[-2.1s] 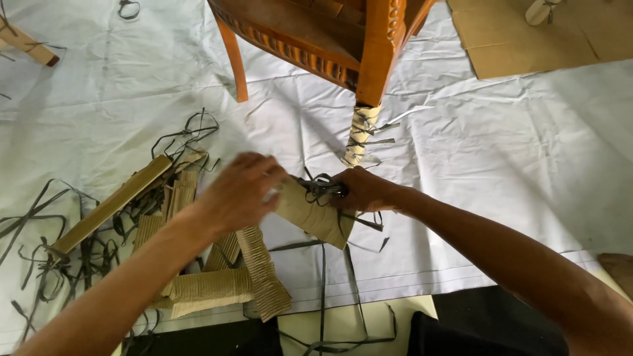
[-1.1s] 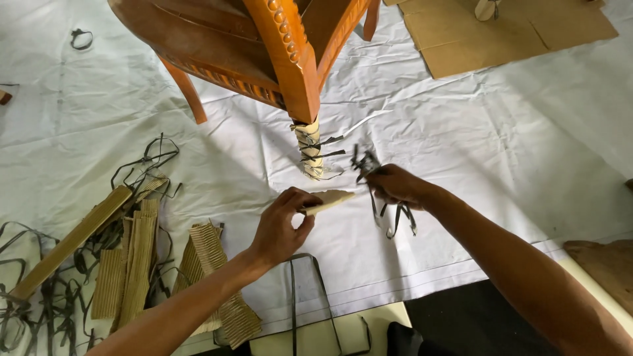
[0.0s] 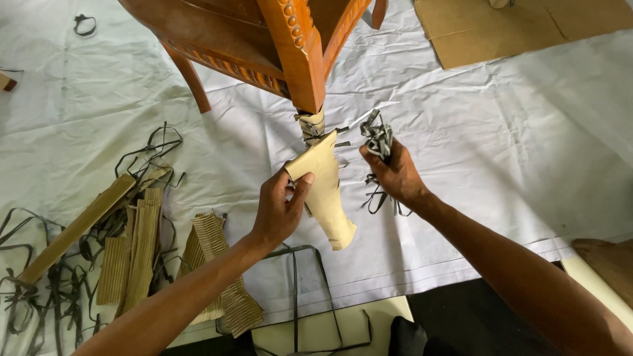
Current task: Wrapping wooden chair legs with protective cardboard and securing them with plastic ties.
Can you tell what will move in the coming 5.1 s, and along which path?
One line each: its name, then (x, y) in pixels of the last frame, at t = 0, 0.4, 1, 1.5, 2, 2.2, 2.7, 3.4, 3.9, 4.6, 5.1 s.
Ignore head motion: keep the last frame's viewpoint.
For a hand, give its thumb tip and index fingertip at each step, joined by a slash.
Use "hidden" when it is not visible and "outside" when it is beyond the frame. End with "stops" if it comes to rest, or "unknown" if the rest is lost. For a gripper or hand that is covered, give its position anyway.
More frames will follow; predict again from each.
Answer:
tan cardboard wrapping piece: (323, 190) (331, 141) (441, 32) (512, 133) (612, 102) outside outside outside outside outside outside
bundle of black plastic ties: (378, 146) (352, 156) (434, 72) (534, 142) (623, 125) outside outside outside outside outside outside
left hand: (311, 177)/(313, 170) (323, 154)/(328, 142) (433, 32)/outside (365, 30)/outside outside outside outside outside outside outside outside
right hand: (362, 150)/(368, 149) (329, 177)/(356, 136) (392, 74)/(413, 52) (507, 131)/(518, 122) (588, 105)/(614, 86) (624, 86)/outside outside outside outside outside outside

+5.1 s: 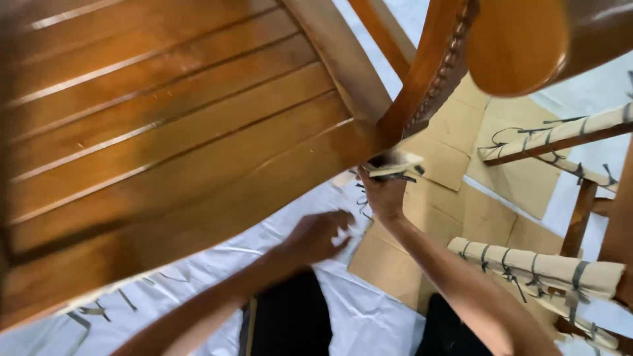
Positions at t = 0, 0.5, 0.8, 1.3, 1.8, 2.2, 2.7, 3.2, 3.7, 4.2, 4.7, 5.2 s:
tan cardboard wrapping piece: (386, 166) (344, 157) (339, 177) (339, 175) (335, 185) (336, 184) (337, 180) (333, 177) (331, 173) (332, 182) (336, 190) (331, 194)
bundle of black plastic ties: (391, 177) (357, 171) (356, 186) (355, 189) (362, 195) (362, 201) (364, 215) stops
left hand: (348, 240)/(347, 227) (323, 179)/(308, 171) (294, 190)/(285, 174) (351, 190)/(327, 165) (345, 190)/(322, 166) (344, 189)/(322, 166) (342, 185)/(324, 166) (343, 184)/(318, 163) (334, 181)/(321, 162) (318, 163)/(318, 154) (317, 166)/(320, 154) (319, 177)/(316, 180)
right hand: (358, 165)/(364, 161) (333, 165)/(336, 168) (326, 178)/(326, 173) (337, 172)/(335, 182) (355, 186)/(358, 188) (359, 204)/(367, 194) (345, 185)/(347, 183) (380, 158)/(374, 167) (341, 183)/(337, 172) (332, 189)/(336, 175) (336, 199)/(337, 185) (331, 198)/(352, 181)

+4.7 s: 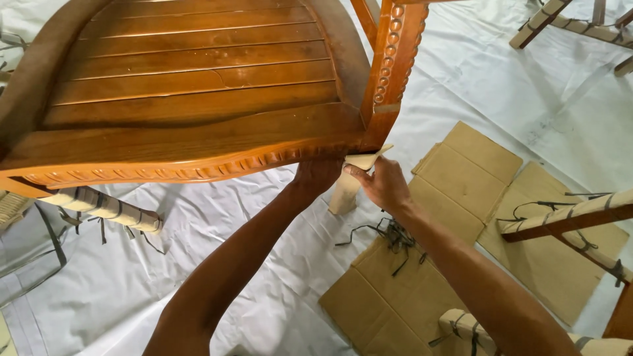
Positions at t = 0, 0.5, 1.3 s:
tan cardboard wrapping piece: (353, 176) (348, 179) (359, 160)
left hand: (341, 158)/(345, 147) (339, 162)/(337, 170) (347, 172)/(347, 176)
right hand: (346, 169)/(351, 162) (344, 174)/(369, 167) (361, 180)/(364, 178)

